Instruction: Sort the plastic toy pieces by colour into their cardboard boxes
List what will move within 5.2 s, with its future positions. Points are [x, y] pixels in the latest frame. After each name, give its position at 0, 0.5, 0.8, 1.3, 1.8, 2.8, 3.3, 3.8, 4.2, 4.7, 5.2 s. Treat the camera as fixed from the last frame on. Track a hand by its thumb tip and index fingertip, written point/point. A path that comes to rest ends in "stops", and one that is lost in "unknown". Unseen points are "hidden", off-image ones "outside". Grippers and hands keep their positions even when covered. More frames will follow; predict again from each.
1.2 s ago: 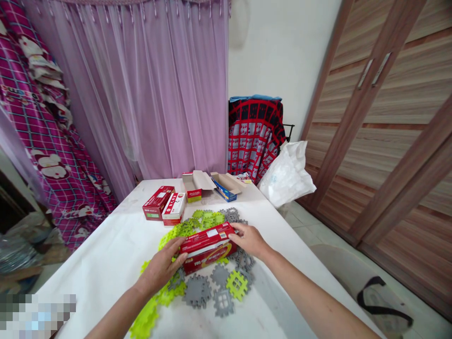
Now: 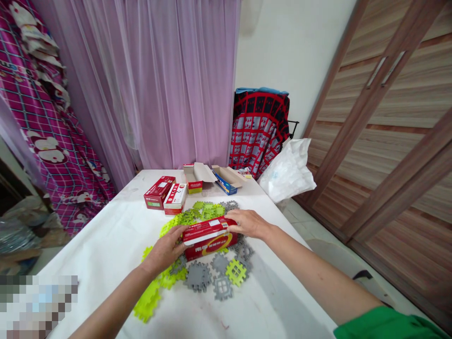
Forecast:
red cardboard box with yellow ring logo: [210, 238] [211, 240] [212, 241] [211, 239] [210, 239] [214, 238] [218, 238] [218, 239] [215, 228] [210, 220] [209, 203]
red plastic toy pieces: hidden [212, 234] [212, 234] [212, 234] [212, 234] [212, 234] [217, 233] [217, 234] [216, 228] [211, 232] [211, 246]
left hand: [185, 244]/[191, 229] [191, 245]/[191, 227] [188, 242]/[185, 227] [185, 218]/[185, 222] [194, 226]/[187, 216] [185, 232]/[184, 226] [195, 236]/[190, 228] [197, 232]/[193, 225] [195, 232]/[191, 225] [186, 234]/[187, 221] [182, 223]/[184, 207]
right hand: [226, 227]/[223, 223] [225, 215]/[228, 220] [234, 209]/[235, 217] [233, 212]/[230, 215] [227, 214]/[226, 215] [231, 219]/[229, 215] [230, 219]/[229, 222] [237, 226]/[236, 222] [239, 215]/[232, 216] [239, 229]/[232, 210] [238, 213]/[233, 198]

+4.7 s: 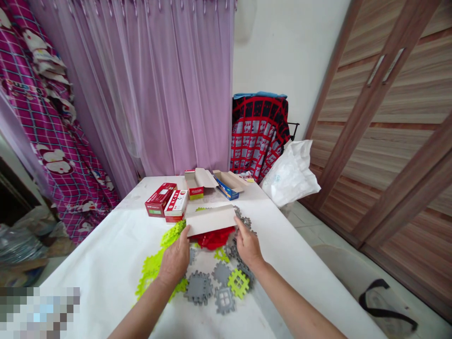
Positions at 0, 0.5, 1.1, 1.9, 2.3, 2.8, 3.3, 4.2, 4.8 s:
red cardboard box with yellow ring logo: [211, 226] [210, 208] [226, 207] [233, 173] [237, 175] stops
white and red cardboard box: [176, 204] [176, 204] [176, 204] [176, 204] [176, 204] [175, 207] [186, 208] [183, 241] [190, 242]
red plastic toy pieces: [213, 238] [215, 253] stops
left hand: [186, 241]/[188, 228] [182, 230]/[184, 213] [177, 229]/[181, 214] [145, 241]/[145, 234] [138, 243]/[141, 237] [136, 242]/[141, 235] [158, 245]/[156, 230] [170, 258]/[166, 226] [178, 255]/[171, 223]
right hand: [240, 235]/[233, 215] [239, 219]/[233, 203] [249, 200]/[245, 202] [237, 173]/[237, 175] [178, 198]/[181, 200] [163, 213]/[180, 195] [182, 201]/[195, 189] unknown

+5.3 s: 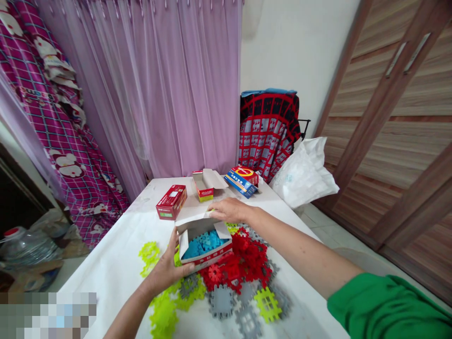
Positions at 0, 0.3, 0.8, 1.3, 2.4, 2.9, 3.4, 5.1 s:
white and red cardboard box: [205, 246] [205, 246] [205, 246] [197, 245] [198, 245] [200, 212] [207, 216] [201, 178]
blue plastic toy pieces: [204, 245] [204, 245] [204, 245] [204, 245] [194, 241] [200, 220] [215, 251] [215, 251]
left hand: [193, 260]/[177, 226] [179, 244]/[169, 225] [183, 244]/[179, 229] [167, 230]/[166, 220] [180, 237]/[178, 236] [184, 220]/[183, 211] [191, 232]/[188, 216] [136, 244]/[134, 239]
right hand: [210, 215]/[208, 213] [224, 213]/[219, 205] [221, 226]/[219, 223] [228, 222]/[222, 214] [217, 229]/[213, 231] [222, 212]/[217, 203] [231, 219]/[226, 210] [202, 177]/[203, 181]

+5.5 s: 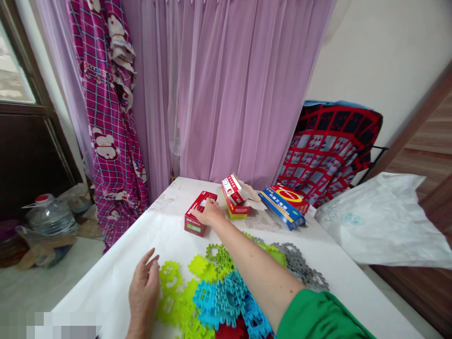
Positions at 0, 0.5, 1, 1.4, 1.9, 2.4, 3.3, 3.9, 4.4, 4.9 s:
dark red cardboard box: [199, 213] [207, 209] [241, 232] [242, 281] [245, 286] [252, 287] [249, 286] [248, 284] [245, 279] [247, 281]
left hand: [156, 261]/[153, 251] [155, 262]/[152, 251] [234, 290]/[220, 254] [248, 321]/[217, 273] [223, 322]/[200, 260] [230, 312]/[209, 253] [223, 306]/[216, 253] [220, 304]/[204, 260] [224, 301]/[219, 283] [216, 276]/[211, 267]
right hand: [191, 210]/[207, 201] [196, 217]/[212, 198] [259, 238]/[278, 212] [275, 312]/[259, 277] [289, 269]/[272, 261] [295, 297]/[278, 272] [295, 290]/[281, 279] [295, 290]/[276, 271] [286, 293]/[274, 269] [288, 280]/[280, 278]

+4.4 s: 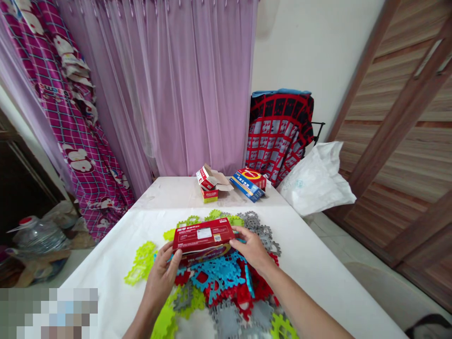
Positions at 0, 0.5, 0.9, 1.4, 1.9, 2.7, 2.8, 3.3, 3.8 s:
dark red cardboard box: [203, 239] [203, 240] [204, 237] [205, 244] [205, 245] [206, 244] [206, 243] [207, 231] [212, 209]
yellow plastic toy pieces: hidden [204, 240] [204, 240] [204, 240] [204, 240] [205, 240] [205, 241] [208, 241] [215, 246]
left hand: [180, 252]/[184, 246] [176, 239]/[177, 237] [178, 227]/[179, 216] [189, 234]/[185, 225] [173, 238]/[180, 222] [182, 239]/[181, 233] [186, 241]/[180, 237] [180, 248]/[178, 230] [185, 238]/[180, 219]
right hand: [231, 242]/[225, 229] [230, 232]/[226, 232] [227, 213]/[221, 207] [217, 220]/[220, 225] [237, 224]/[221, 218] [227, 224]/[223, 224] [228, 223]/[222, 221] [238, 230]/[231, 217] [244, 225]/[241, 207]

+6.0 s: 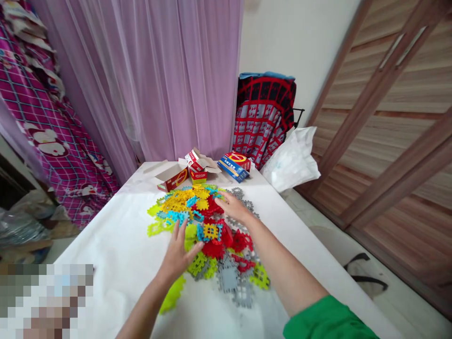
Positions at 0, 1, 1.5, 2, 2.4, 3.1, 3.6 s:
red plastic toy pieces: [225, 235] [219, 203] [208, 204] [200, 202] [203, 198] [194, 211] [199, 207]
blue plastic toy pieces: [187, 218] [189, 213] [186, 226] [182, 231] [182, 234] [171, 231] [172, 222]
yellow plastic toy pieces: [188, 200] [189, 200] [187, 205] [186, 204] [185, 204] [178, 200] [180, 197]
lime green plastic toy pieces: [180, 245] [186, 235] [171, 235] [162, 223] [165, 215] [154, 242] [156, 237]
grey plastic toy pieces: [234, 273] [222, 246] [220, 254] [221, 249] [223, 250] [218, 244] [213, 227]
left hand: [198, 245]/[186, 223] [180, 213]/[169, 201] [182, 196]/[176, 197] [175, 193]/[171, 192] [176, 202]/[173, 197] [188, 279]/[183, 246] [185, 258]/[185, 239]
right hand: [220, 209]/[222, 199] [232, 194]/[233, 189] [207, 193]/[212, 193] [205, 181]/[209, 181] [208, 188]/[212, 185] [226, 248]/[227, 220] [207, 251]/[208, 223]

